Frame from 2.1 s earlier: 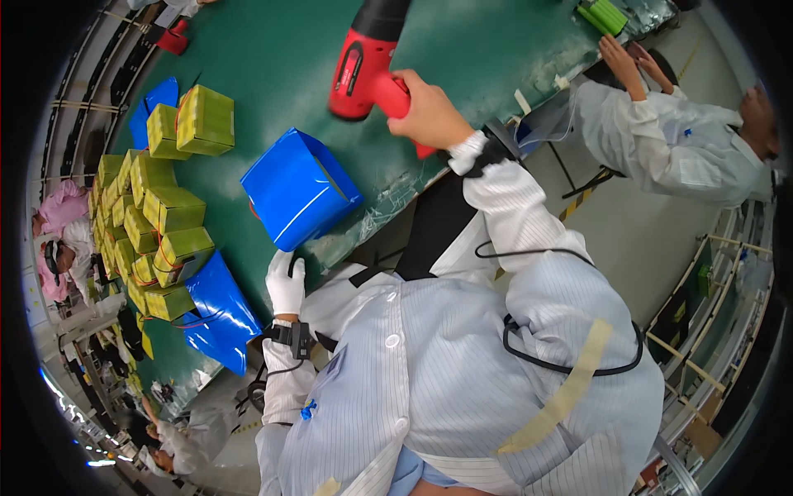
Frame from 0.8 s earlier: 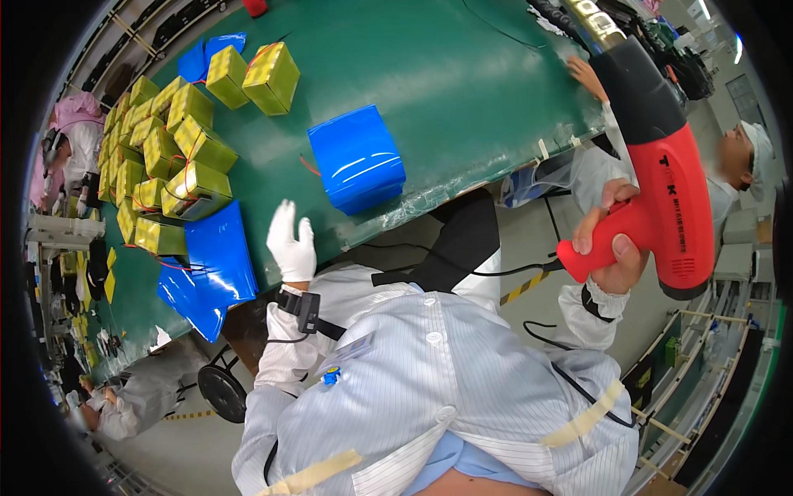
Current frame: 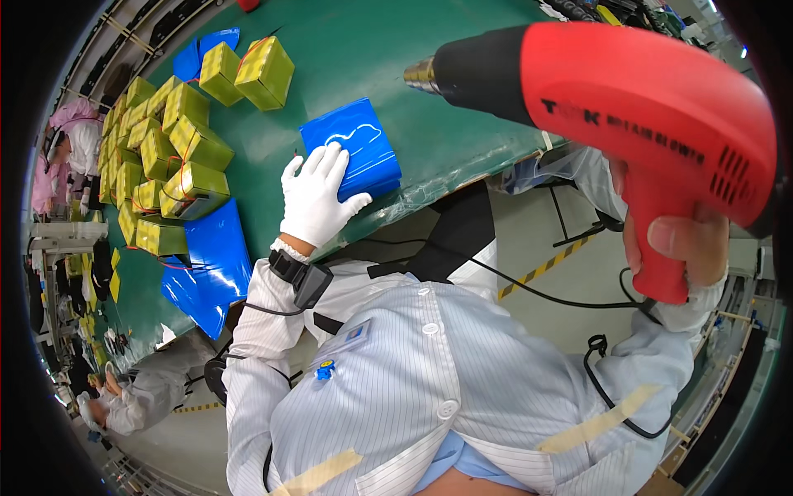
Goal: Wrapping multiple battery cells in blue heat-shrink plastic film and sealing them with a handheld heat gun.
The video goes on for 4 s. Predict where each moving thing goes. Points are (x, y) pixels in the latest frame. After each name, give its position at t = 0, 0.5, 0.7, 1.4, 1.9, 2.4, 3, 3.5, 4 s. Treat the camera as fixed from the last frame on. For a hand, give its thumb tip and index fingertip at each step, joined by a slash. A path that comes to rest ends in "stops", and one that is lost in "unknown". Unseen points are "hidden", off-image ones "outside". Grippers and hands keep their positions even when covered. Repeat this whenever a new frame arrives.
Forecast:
red heat gun: (632, 112) (585, 71) (567, 64) (561, 79) (578, 100) (590, 117) (609, 177) (613, 199) (609, 195)
right hand: (664, 217)/(637, 129) (611, 176)/(597, 142) (593, 167)/(583, 142) (585, 171)/(571, 114) (599, 200)/(585, 128) (601, 215)/(591, 157) (618, 279)/(604, 254) (620, 283)/(604, 257) (626, 275)/(608, 249)

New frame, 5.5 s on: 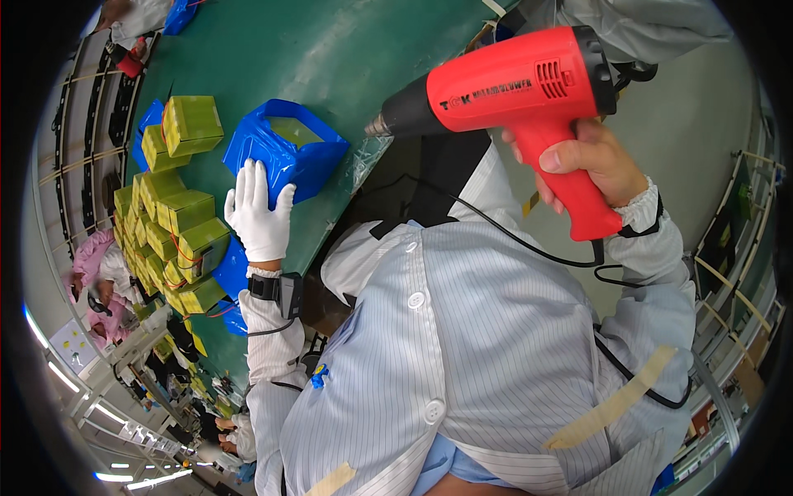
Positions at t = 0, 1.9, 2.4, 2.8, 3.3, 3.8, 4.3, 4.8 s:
red heat gun: (520, 97) (418, 43) (405, 33) (423, 44) (452, 50) (497, 73) (492, 91) (511, 86)
right hand: (547, 162)/(511, 131) (436, 84)/(424, 81) (427, 73)/(420, 74) (450, 89)/(432, 85) (485, 112)/(447, 93) (527, 136)/(491, 113) (523, 148)/(489, 126) (540, 143)/(506, 124)

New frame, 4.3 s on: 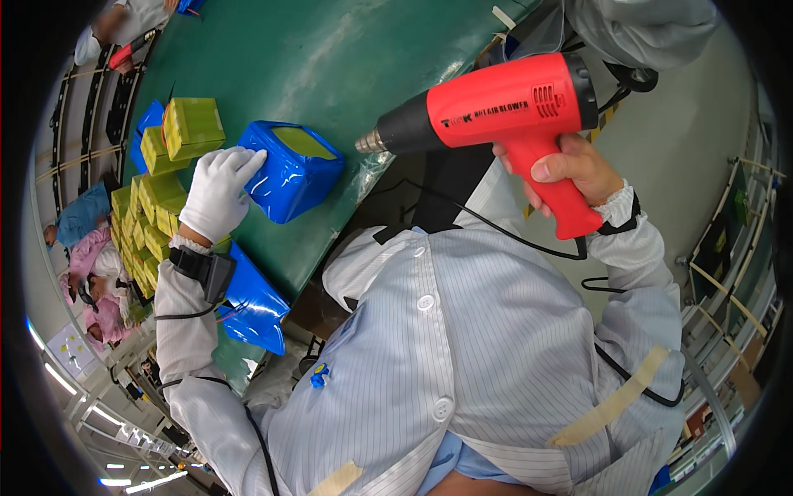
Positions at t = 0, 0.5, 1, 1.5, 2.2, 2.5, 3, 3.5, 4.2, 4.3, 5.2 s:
red heat gun: (508, 112) (527, 108) (534, 95) (487, 68) (140, 163) (127, 186) (137, 194) (221, 177) (325, 180) (331, 192) (421, 196)
battery pack in blue shrink film: (291, 169) (294, 172) (274, 179) (265, 182) (258, 187) (256, 189) (259, 188) stops
left hand: (241, 192)/(262, 155) (263, 166)/(268, 133) (243, 183)/(236, 180) (243, 195)/(231, 200) (253, 193)/(236, 179) (253, 191)/(223, 181) (254, 192)/(222, 181) (252, 189)/(221, 178) stops
right hand: (538, 172)/(502, 145) (554, 168)/(518, 143) (559, 157)/(518, 126) (541, 193)/(484, 113) (221, 291)/(233, 187) (191, 294)/(221, 199) (183, 288)/(216, 197) (298, 314)/(265, 177) (403, 330)/(350, 197) (410, 332)/(348, 205) (488, 314)/(421, 215)

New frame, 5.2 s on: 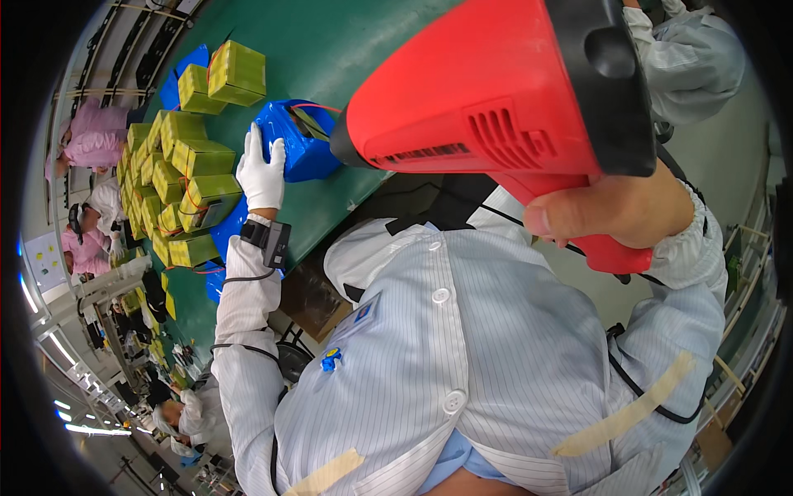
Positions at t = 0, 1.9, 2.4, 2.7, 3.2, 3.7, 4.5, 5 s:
red heat gun: (502, 112) (487, 139) (511, 114) (523, 73) (500, 53) (483, 62) (440, 38) (467, 63)
left hand: (279, 141)/(253, 123) (274, 142)/(252, 126) (274, 143)/(252, 126) (271, 142)/(251, 127) (303, 130)/(285, 88) (271, 113)/(273, 115) (252, 130)/(254, 121) (247, 130)/(251, 122)
right hand: (542, 226)/(492, 136) (501, 204)/(486, 169) (537, 166)/(511, 145) (542, 111)/(515, 102) (517, 80)/(495, 83) (507, 88)/(485, 92) (458, 59)/(432, 68) (488, 91)/(467, 96)

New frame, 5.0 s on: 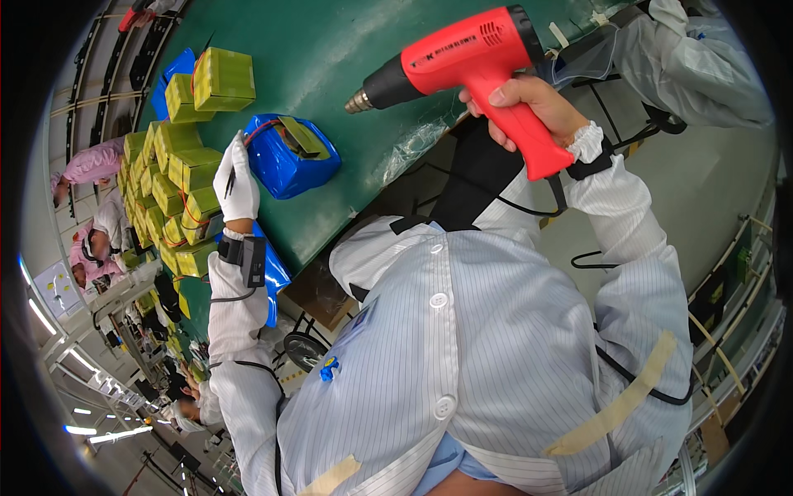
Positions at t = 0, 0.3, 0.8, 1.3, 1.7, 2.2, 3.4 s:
red heat gun: (468, 62) (496, 87) (549, 97) (639, 71) (611, 64) (470, 67) (221, 63)
battery pack in blue shrink film: (292, 155) (292, 155) (294, 161) (298, 148) (314, 131) (321, 115) (333, 108)
left hand: (236, 145)/(241, 134) (242, 135)/(245, 127) (292, 109)/(291, 105) (262, 123)/(274, 126) (277, 135)/(284, 130) (321, 154)/(295, 135) (338, 165)/(305, 147)
right hand: (494, 97)/(470, 99) (521, 125)/(495, 123) (573, 193)/(547, 114) (655, 189)/(625, 88) (644, 223)/(603, 82) (527, 421)/(544, 69) (350, 268)/(352, 105)

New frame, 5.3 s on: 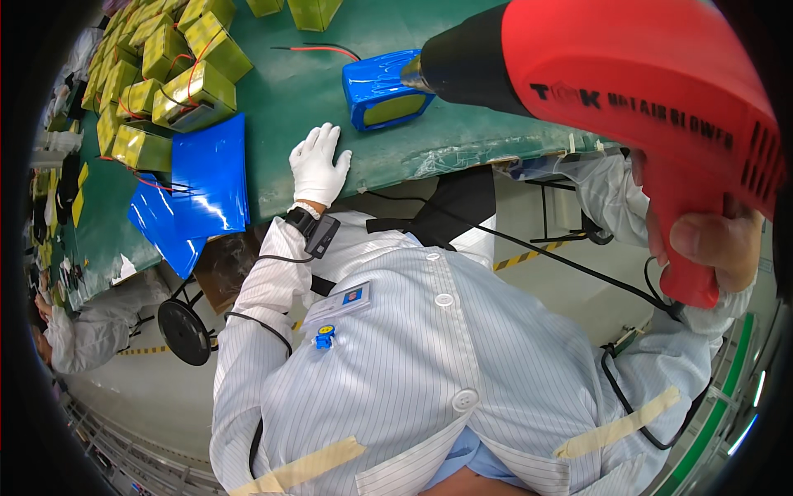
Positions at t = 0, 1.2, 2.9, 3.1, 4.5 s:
red heat gun: (632, 99) (656, 98) (662, 110) (660, 110) (640, 66)
right hand: (674, 223)/(655, 147) (688, 216)/(668, 148) (689, 223)/(676, 181) (688, 224)/(673, 180) (673, 163)/(678, 194)

